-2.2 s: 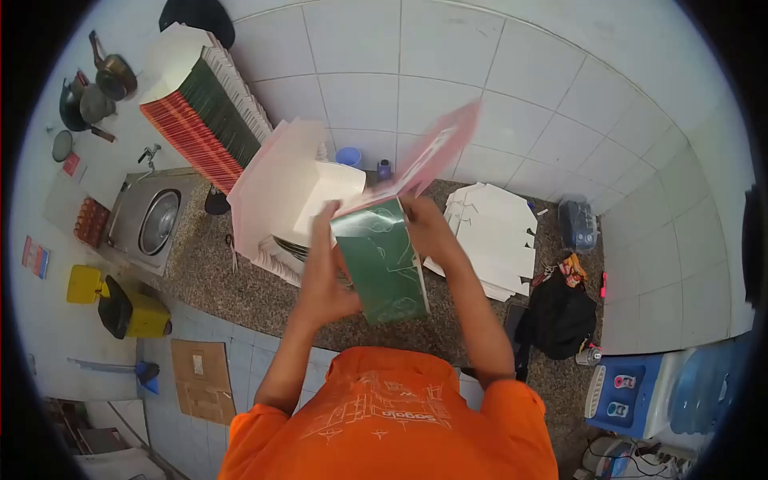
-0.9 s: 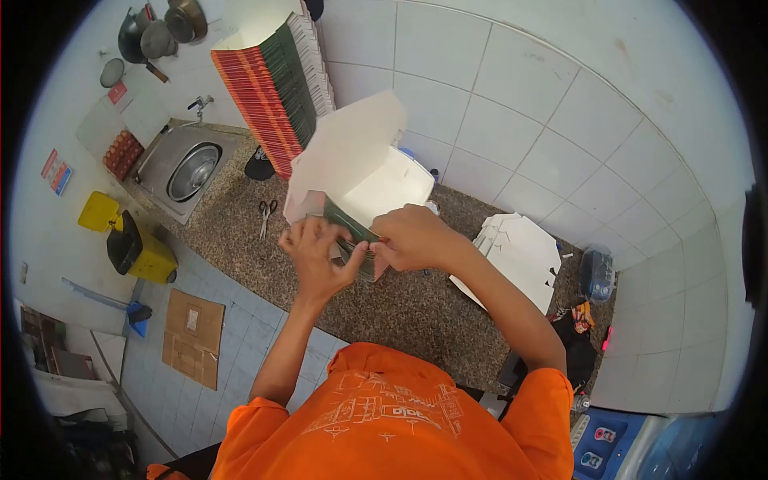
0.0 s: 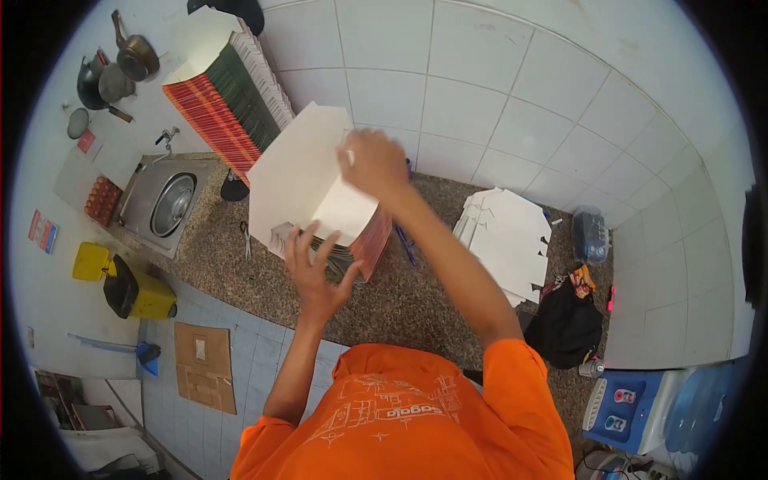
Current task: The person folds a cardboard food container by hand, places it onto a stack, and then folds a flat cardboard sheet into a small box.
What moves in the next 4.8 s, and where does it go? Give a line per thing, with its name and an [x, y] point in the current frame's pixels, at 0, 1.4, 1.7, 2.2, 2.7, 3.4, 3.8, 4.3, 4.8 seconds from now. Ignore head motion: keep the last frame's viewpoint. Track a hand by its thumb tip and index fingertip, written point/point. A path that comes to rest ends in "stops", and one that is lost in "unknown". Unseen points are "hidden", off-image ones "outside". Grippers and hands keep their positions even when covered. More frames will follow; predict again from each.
red and green cardboard food box: [509, 240] [512, 241] [514, 241] [518, 235] [496, 231] [507, 220] [480, 247] [495, 238] [499, 294]
left hand: [355, 260]/[331, 234] [419, 290]/[423, 283] [430, 296]/[433, 293] [433, 289]/[437, 288] [436, 255]/[445, 256] [464, 251]/[462, 239] [473, 250]/[477, 248] [476, 256]/[485, 261] [460, 280]/[469, 276]
right hand: [335, 156]/[351, 159] [494, 284]/[494, 268] [504, 263]/[506, 261] [517, 252]/[514, 250] [473, 293]/[471, 286] [447, 321]/[478, 276] [504, 304]/[511, 288] [476, 298]/[486, 277] [508, 286]/[502, 276]

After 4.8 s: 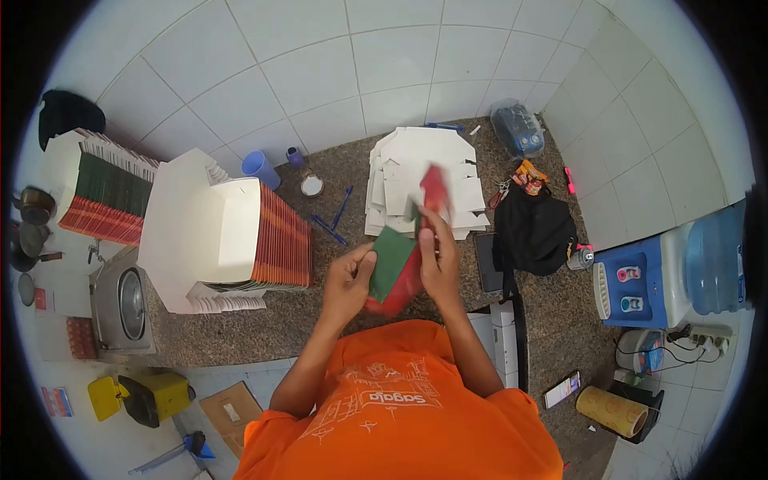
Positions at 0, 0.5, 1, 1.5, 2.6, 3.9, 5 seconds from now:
red and green cardboard food box: [402, 258] [378, 291] [377, 254] [383, 295] [364, 242] [239, 235] [202, 242]
left hand: [370, 252]/[381, 242] [362, 268]/[366, 248] [351, 292]/[354, 276] [371, 293]/[380, 301] [360, 256]/[374, 248] [278, 296]/[252, 269] [235, 293]/[207, 289]
right hand: [427, 233]/[418, 224] [374, 301]/[374, 274] [426, 242]/[428, 225] [391, 285]/[389, 271] [376, 258]/[387, 245] [234, 215]/[234, 196] [222, 289]/[228, 272]

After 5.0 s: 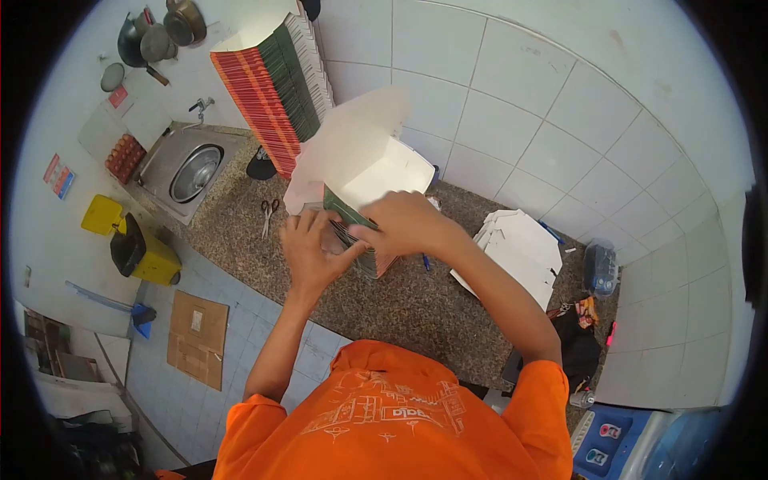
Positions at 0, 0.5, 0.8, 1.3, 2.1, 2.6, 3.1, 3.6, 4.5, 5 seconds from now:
red and green cardboard food box: [522, 254] [522, 254] [522, 254] [522, 254] [468, 267] [470, 242] [476, 256] [480, 249] [441, 325] [444, 322]
left hand: [359, 241]/[339, 219] [356, 237]/[324, 204] [377, 248]/[374, 225] [375, 249]/[382, 231] [441, 265]/[447, 262] [477, 287]/[475, 271] [489, 267]/[494, 266] [492, 274]/[501, 280] [463, 302]/[477, 287] [467, 294]/[482, 277]
right hand: [357, 230]/[370, 221] [322, 224]/[334, 213] [384, 136]/[398, 143] [425, 147]/[424, 151] [462, 320]/[464, 306] [455, 319]/[478, 288] [491, 301]/[504, 284] [491, 296]/[500, 284] [467, 316]/[472, 307] [471, 311]/[469, 301]

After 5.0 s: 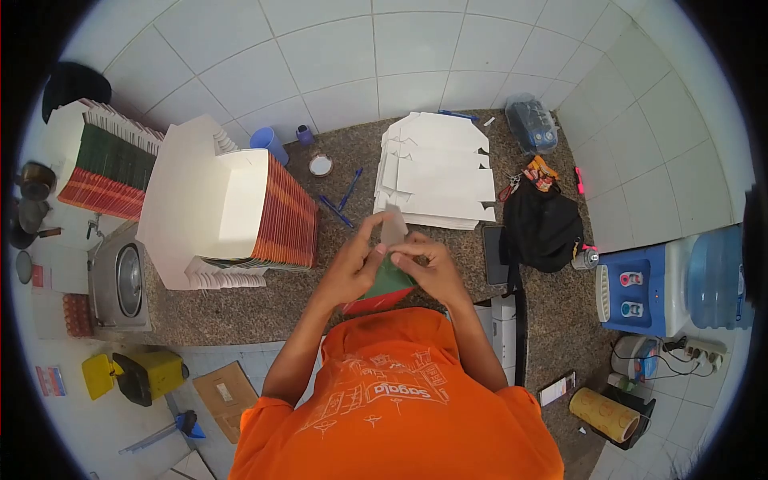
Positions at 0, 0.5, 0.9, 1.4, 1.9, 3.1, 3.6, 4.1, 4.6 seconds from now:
red and green cardboard food box: [384, 278] [384, 255] [400, 273] [393, 288] [366, 230] [388, 216] [367, 205] [204, 204] [203, 213]
left hand: [379, 247]/[385, 218] [332, 232]/[345, 217] [383, 293]/[384, 286] [379, 281]/[388, 285] [357, 229]/[358, 220] [376, 261]/[364, 217] [387, 299]/[381, 245] [251, 268]/[235, 263] [248, 266]/[237, 276]
right hand: [395, 261]/[388, 250] [425, 250]/[431, 224] [415, 242]/[410, 220] [397, 267]/[392, 253] [380, 276]/[382, 259] [454, 199]/[436, 188] [434, 185]/[421, 176] [228, 168]/[226, 150] [206, 201]/[206, 180]

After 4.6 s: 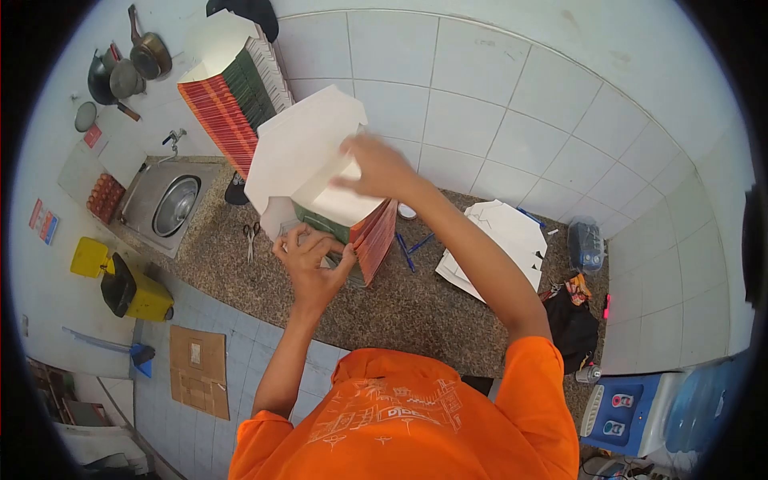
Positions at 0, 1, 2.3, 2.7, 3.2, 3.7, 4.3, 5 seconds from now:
red and green cardboard food box: [326, 190] [337, 192] [347, 174] stops
red and green cardboard food box: [506, 242] [506, 242] [513, 252] [518, 249] [491, 247] [499, 250] [505, 270] [526, 231]
stack of nested red and green food boxes: [350, 233] [347, 222] [354, 209] stops
left hand: [354, 249]/[339, 252] [364, 252]/[358, 229] [341, 239]/[334, 214] [376, 253]/[367, 238] [437, 268]/[439, 266] [476, 284]/[468, 269] [489, 269]/[492, 270] [497, 276]/[504, 278]
right hand: [343, 182]/[348, 167] [359, 146]/[362, 148] [486, 285]/[485, 271] [501, 269]/[504, 268] [453, 309]/[455, 302] [463, 318]/[486, 295] [511, 308]/[518, 295] [482, 299]/[495, 288]

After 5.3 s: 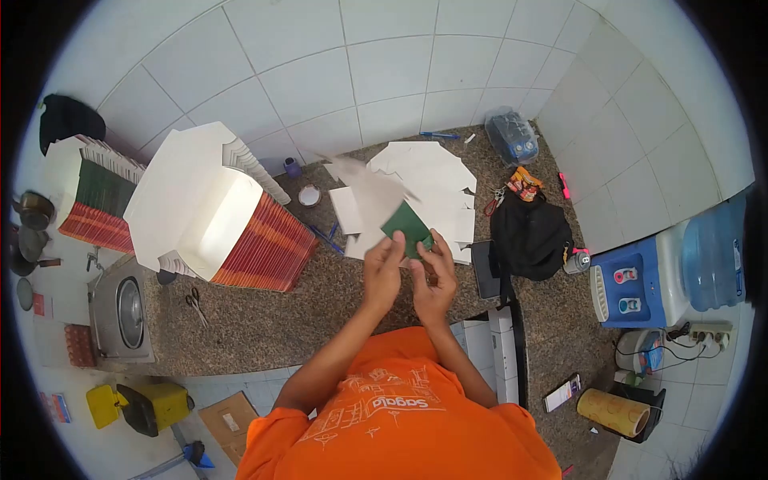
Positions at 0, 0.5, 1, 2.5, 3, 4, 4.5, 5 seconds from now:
red and green cardboard food box: [386, 214] [408, 295] [382, 292] [360, 250] [346, 252] [396, 278] [289, 256] [189, 218]
left hand: [395, 235]/[411, 239] [387, 274]/[395, 266] [373, 269]/[373, 251] [342, 256]/[351, 252] [357, 255]/[374, 255] [367, 300]/[383, 270] [269, 300]/[219, 248] [219, 288]/[205, 289]
right hand: [408, 263]/[414, 248] [422, 261]/[421, 249] [377, 308]/[383, 271] [371, 305]/[372, 292] [375, 271]/[381, 260] [417, 237]/[423, 223] [293, 218]/[292, 201] [232, 170]/[229, 164]

